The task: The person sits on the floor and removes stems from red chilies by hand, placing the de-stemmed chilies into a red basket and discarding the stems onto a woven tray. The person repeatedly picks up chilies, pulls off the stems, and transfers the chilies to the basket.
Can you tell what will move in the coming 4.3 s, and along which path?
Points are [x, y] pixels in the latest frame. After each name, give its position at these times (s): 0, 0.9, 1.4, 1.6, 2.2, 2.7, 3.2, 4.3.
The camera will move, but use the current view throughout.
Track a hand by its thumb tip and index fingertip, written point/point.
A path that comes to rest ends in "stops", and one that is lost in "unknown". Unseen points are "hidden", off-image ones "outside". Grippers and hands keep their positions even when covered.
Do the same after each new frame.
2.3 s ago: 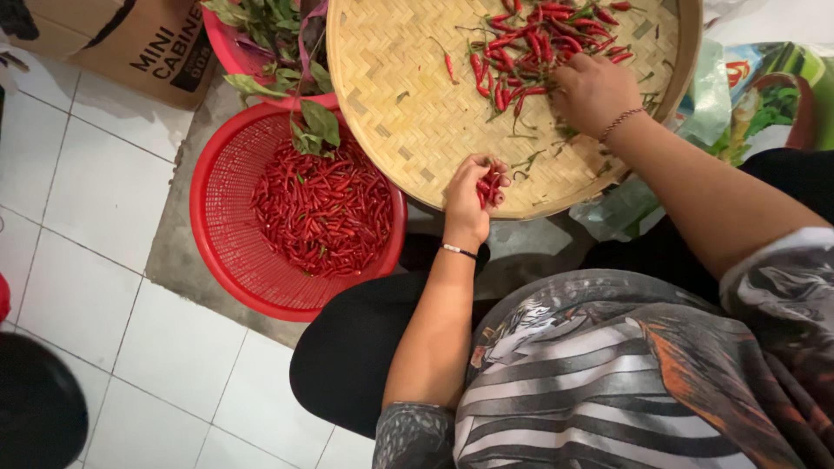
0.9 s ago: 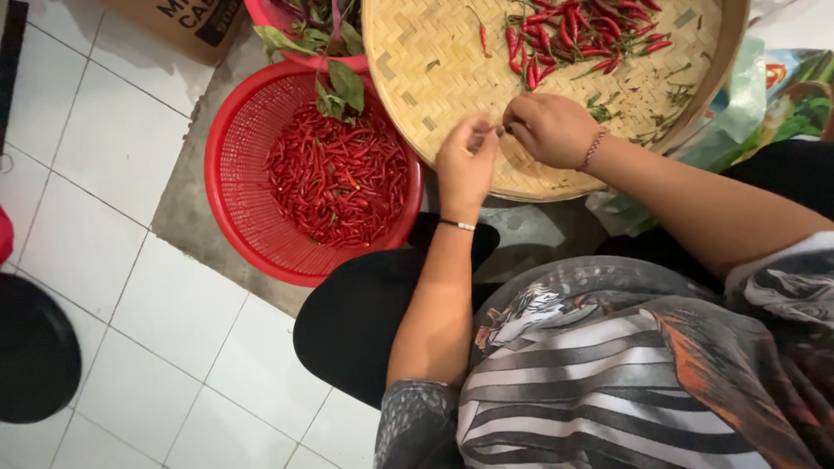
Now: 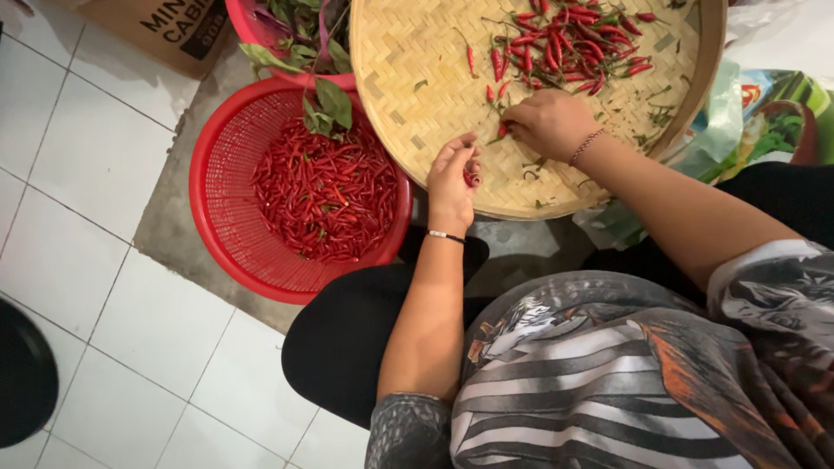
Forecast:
handful of red chilies: [470, 177] [468, 165] [467, 159] [470, 162] [479, 173] [479, 172] [478, 170] [487, 170]
slender red chili: [470, 57] [470, 57] [470, 57] [470, 57] [470, 57] [470, 57] [470, 57] [488, 117]
red chili: [503, 130] [497, 132] [495, 137] [488, 153] hidden hidden hidden hidden
short red chili: [490, 94] [490, 94] [490, 94] [490, 94] [490, 94] [490, 94] [484, 114] hidden
left hand: [469, 148]/[473, 135] [485, 141]/[482, 138] [487, 150]/[475, 139] [480, 142]/[479, 140] [480, 147]/[481, 135] [491, 145]/[495, 147] [477, 144]/[478, 137] [482, 140]/[484, 128]
right hand: [515, 124]/[510, 117] [505, 151]/[519, 142] [497, 151]/[502, 141] [495, 158]/[496, 152] [510, 96]/[511, 90] [506, 120]/[509, 114] [494, 118]/[500, 114] [493, 96]/[492, 91]

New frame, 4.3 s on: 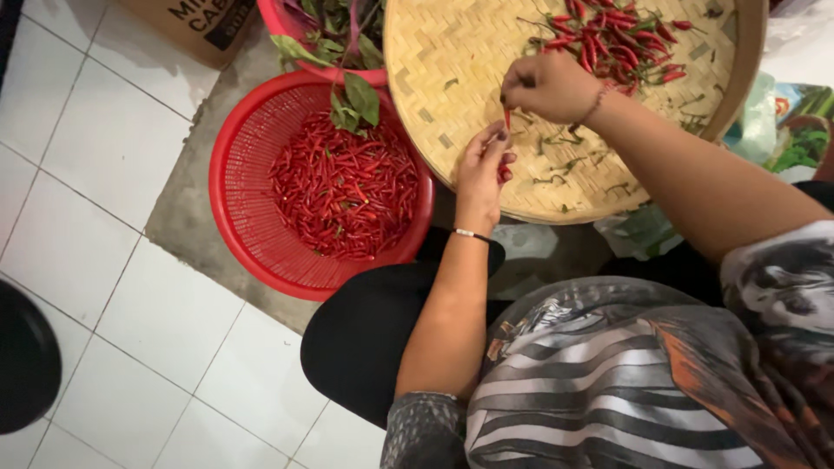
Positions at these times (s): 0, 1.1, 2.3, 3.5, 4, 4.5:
left hand: [500, 140]/[502, 128] [466, 150]/[441, 123] [501, 146]/[497, 132] [499, 145]/[502, 127] [532, 152]/[535, 144] [514, 150]/[520, 139]
right hand: [513, 98]/[511, 93] [555, 122]/[554, 122] [546, 117]/[546, 112] [535, 100]/[531, 96] [537, 130]/[538, 142] [564, 107]/[568, 96]

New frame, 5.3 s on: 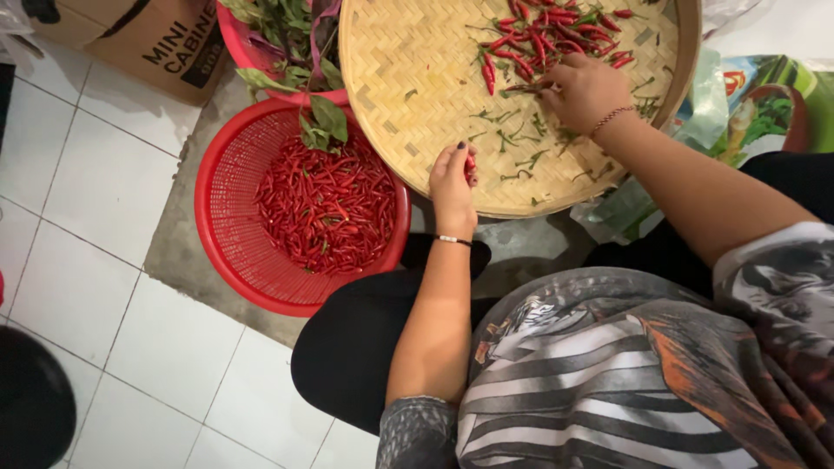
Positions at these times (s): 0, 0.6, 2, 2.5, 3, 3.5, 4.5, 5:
dark withered chili: [526, 89] [538, 193] stops
handful of red chilies: [469, 167] [471, 166] [484, 177] [486, 179] [473, 169] [479, 177] [359, 187] hidden
left hand: [463, 143]/[474, 151] [464, 148]/[473, 150] [482, 158]/[488, 150] [486, 150]/[491, 151] [464, 145]/[473, 152] [477, 154]/[485, 144] [335, 164]/[327, 165] [481, 144]/[463, 121]
right hand: [542, 94]/[551, 81] [568, 117]/[570, 116] [527, 90]/[543, 92] [508, 168]/[508, 161] [522, 156]/[525, 155] [543, 95]/[537, 85] [492, 74]/[504, 64] [484, 122]/[475, 119]

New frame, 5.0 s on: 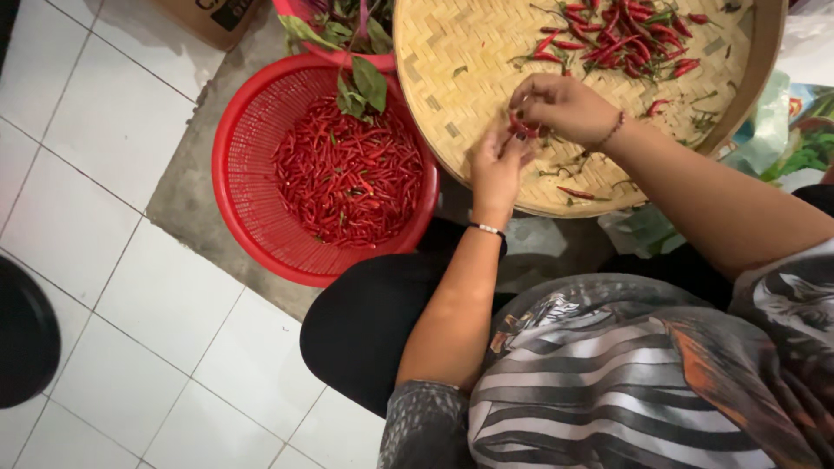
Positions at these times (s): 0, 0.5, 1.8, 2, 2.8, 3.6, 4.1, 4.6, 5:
handful of red chilies: hidden hidden [525, 163] [502, 158] hidden [498, 156] [530, 166] [471, 163] [424, 161]
left hand: [519, 137]/[502, 111] [519, 141]/[521, 135] [524, 147]/[531, 145] [500, 144]/[507, 137] [526, 150]/[531, 143] [527, 146]/[523, 133] [532, 148]/[536, 149] [512, 141]/[516, 138] [544, 154]/[541, 153]
right hand: [527, 115]/[517, 110] [526, 129]/[525, 115] [532, 133]/[535, 125] [536, 79]/[532, 76] [544, 118]/[542, 120] [541, 113]/[534, 111] [554, 96]/[552, 96] [563, 59]/[563, 50] [543, 141]/[543, 139]

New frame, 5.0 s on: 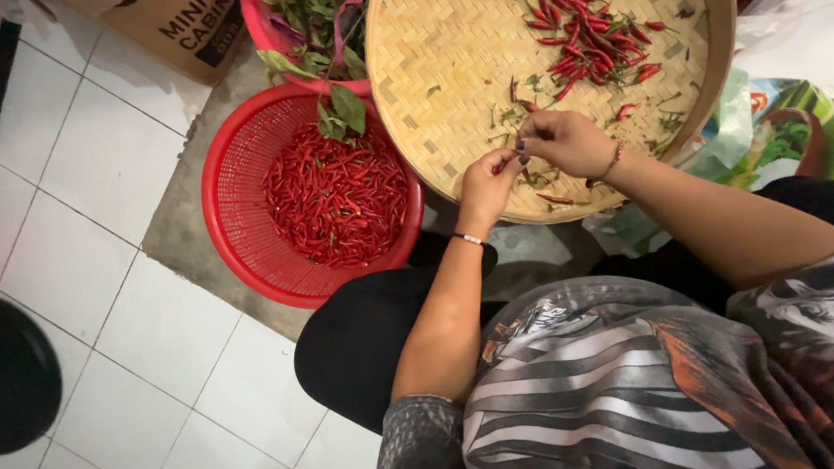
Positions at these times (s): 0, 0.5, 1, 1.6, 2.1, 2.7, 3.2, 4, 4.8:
curved red chili: [625, 109] [625, 109] [625, 109] [625, 109] [625, 109] [605, 113] hidden hidden hidden
handful of red chilies: [407, 175] [350, 176] hidden hidden hidden hidden hidden hidden hidden
left hand: [523, 160]/[522, 159] [345, 162]/[329, 161] [402, 145]/[351, 142] [549, 155]/[548, 147] [413, 142]/[382, 110] [599, 124]/[606, 125] [564, 122]/[573, 114] [547, 117]/[565, 113] [566, 134]/[571, 120]
right hand: [521, 148]/[522, 146] [510, 86]/[517, 75] [569, 109]/[552, 109] [556, 140]/[553, 142] [636, 80]/[629, 69] [615, 102]/[618, 92] [625, 107]/[620, 98] [641, 81]/[650, 73] [622, 97]/[623, 101]

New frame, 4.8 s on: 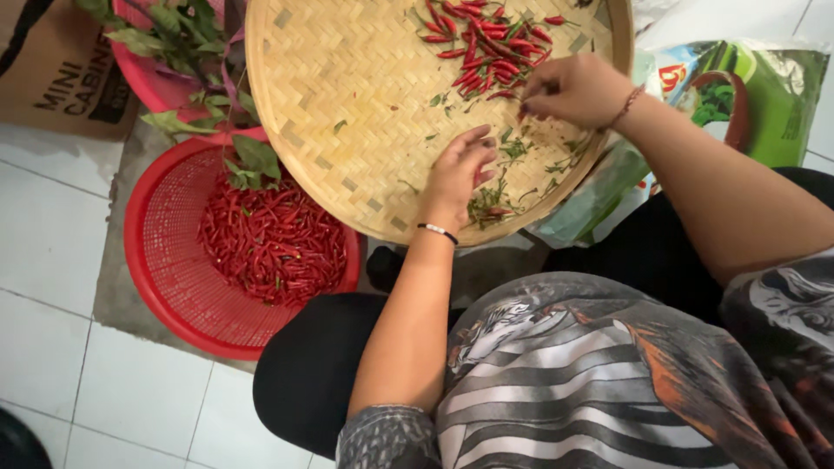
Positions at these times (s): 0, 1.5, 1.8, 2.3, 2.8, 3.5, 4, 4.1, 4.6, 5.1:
handful of red chilies: [478, 176] hidden hidden hidden hidden [437, 164] hidden hidden hidden [427, 171]
red chili: hidden hidden hidden hidden hidden [475, 100] [465, 108] [455, 125] [447, 143] hidden
left hand: [484, 149]/[487, 132] [463, 148]/[468, 144] [472, 166]/[475, 165] [454, 151]/[464, 145] [464, 164]/[463, 167] [434, 144]/[443, 139] [441, 148]/[447, 136] [451, 149]/[451, 134] [437, 140]/[438, 137] [417, 150]/[427, 141]
right hand: [529, 104]/[533, 107] [489, 111]/[486, 102] [484, 101]/[479, 86] [497, 109]/[489, 100] [472, 141]/[472, 131] [484, 80]/[474, 72] [479, 98]/[477, 87] [472, 105]/[473, 97] [465, 147]/[459, 151] [477, 126]/[463, 122]

